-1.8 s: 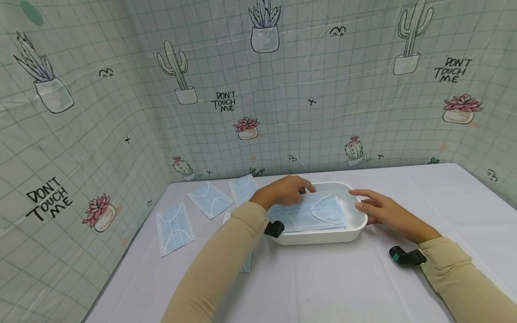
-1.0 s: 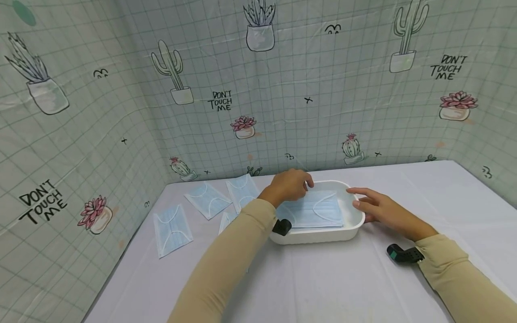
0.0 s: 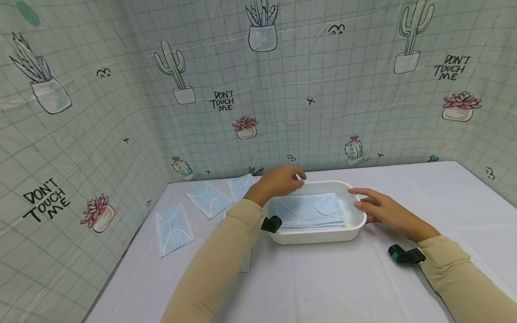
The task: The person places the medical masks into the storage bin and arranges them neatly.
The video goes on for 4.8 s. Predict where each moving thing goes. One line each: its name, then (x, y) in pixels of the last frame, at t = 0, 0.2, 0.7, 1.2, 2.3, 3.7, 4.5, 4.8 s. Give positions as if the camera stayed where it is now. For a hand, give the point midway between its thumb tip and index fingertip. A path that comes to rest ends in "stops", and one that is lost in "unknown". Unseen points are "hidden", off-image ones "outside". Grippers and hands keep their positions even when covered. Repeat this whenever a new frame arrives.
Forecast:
light blue medical mask: (245, 260) (245, 260) (245, 260) (245, 260) (245, 260) (236, 238) (233, 234) (234, 230)
left hand: (305, 182) (296, 183) (268, 186) (243, 197) (226, 207) (232, 219) (235, 221) (235, 217)

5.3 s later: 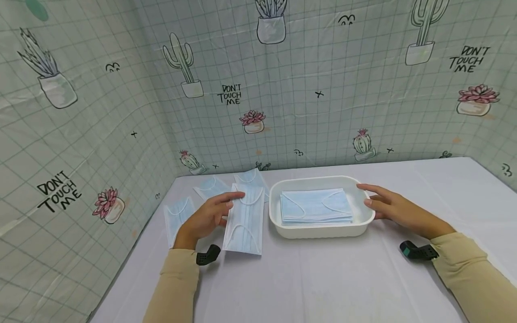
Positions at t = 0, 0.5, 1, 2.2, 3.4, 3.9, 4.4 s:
light blue medical mask: (246, 220) (248, 213) (246, 204) (262, 185) (287, 184) (294, 185) (301, 189)
left hand: (242, 200) (248, 197) (245, 189) (263, 171) (292, 170) (299, 171) (302, 176)

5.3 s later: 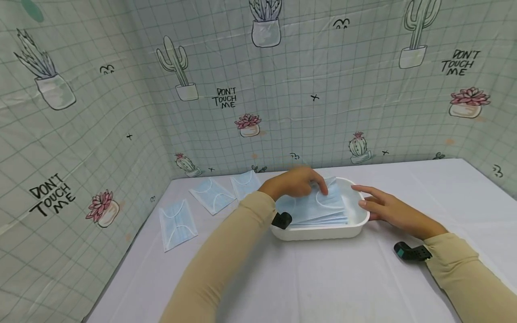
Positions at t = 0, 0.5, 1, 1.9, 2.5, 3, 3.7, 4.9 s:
light blue medical mask: (310, 202) (311, 203) (312, 204) (315, 209) stops
left hand: (315, 190) (317, 191) (317, 183) (321, 188) (323, 188) (324, 187) (320, 193) (297, 182)

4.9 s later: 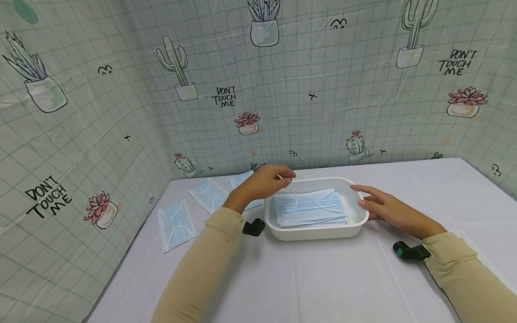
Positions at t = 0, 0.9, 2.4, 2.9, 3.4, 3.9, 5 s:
left hand: (294, 179) (244, 193) (175, 205) (168, 213) (167, 219) (166, 223) (162, 216)

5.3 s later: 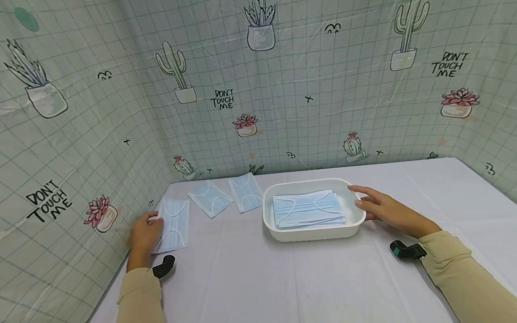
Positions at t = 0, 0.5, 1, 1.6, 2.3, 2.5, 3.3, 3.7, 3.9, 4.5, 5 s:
light blue medical mask: (173, 224) (173, 219) (173, 214) (179, 207) (185, 203) (185, 202) (190, 195) (198, 193) (200, 193) (209, 193) (221, 194)
left hand: (163, 214) (168, 212) (169, 208) (176, 201) (180, 197) (179, 196) (185, 190) (191, 189) (194, 188) (205, 188) (217, 189)

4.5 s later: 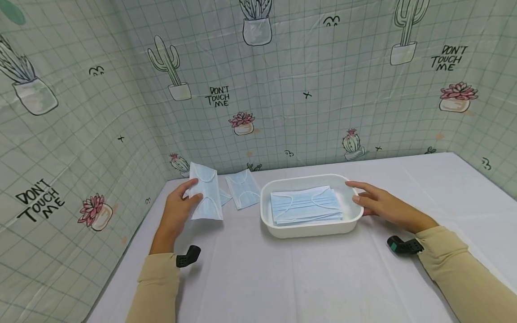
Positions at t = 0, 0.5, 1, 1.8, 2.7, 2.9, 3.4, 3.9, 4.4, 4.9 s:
light blue medical mask: (206, 191) (218, 192) (228, 191) (250, 183) (274, 176) (278, 177) (286, 182) (295, 188) (298, 193) (302, 197)
left hand: (202, 186) (214, 187) (225, 183) (246, 173) (272, 166) (276, 166) (287, 170) (297, 175) (302, 179) (305, 182)

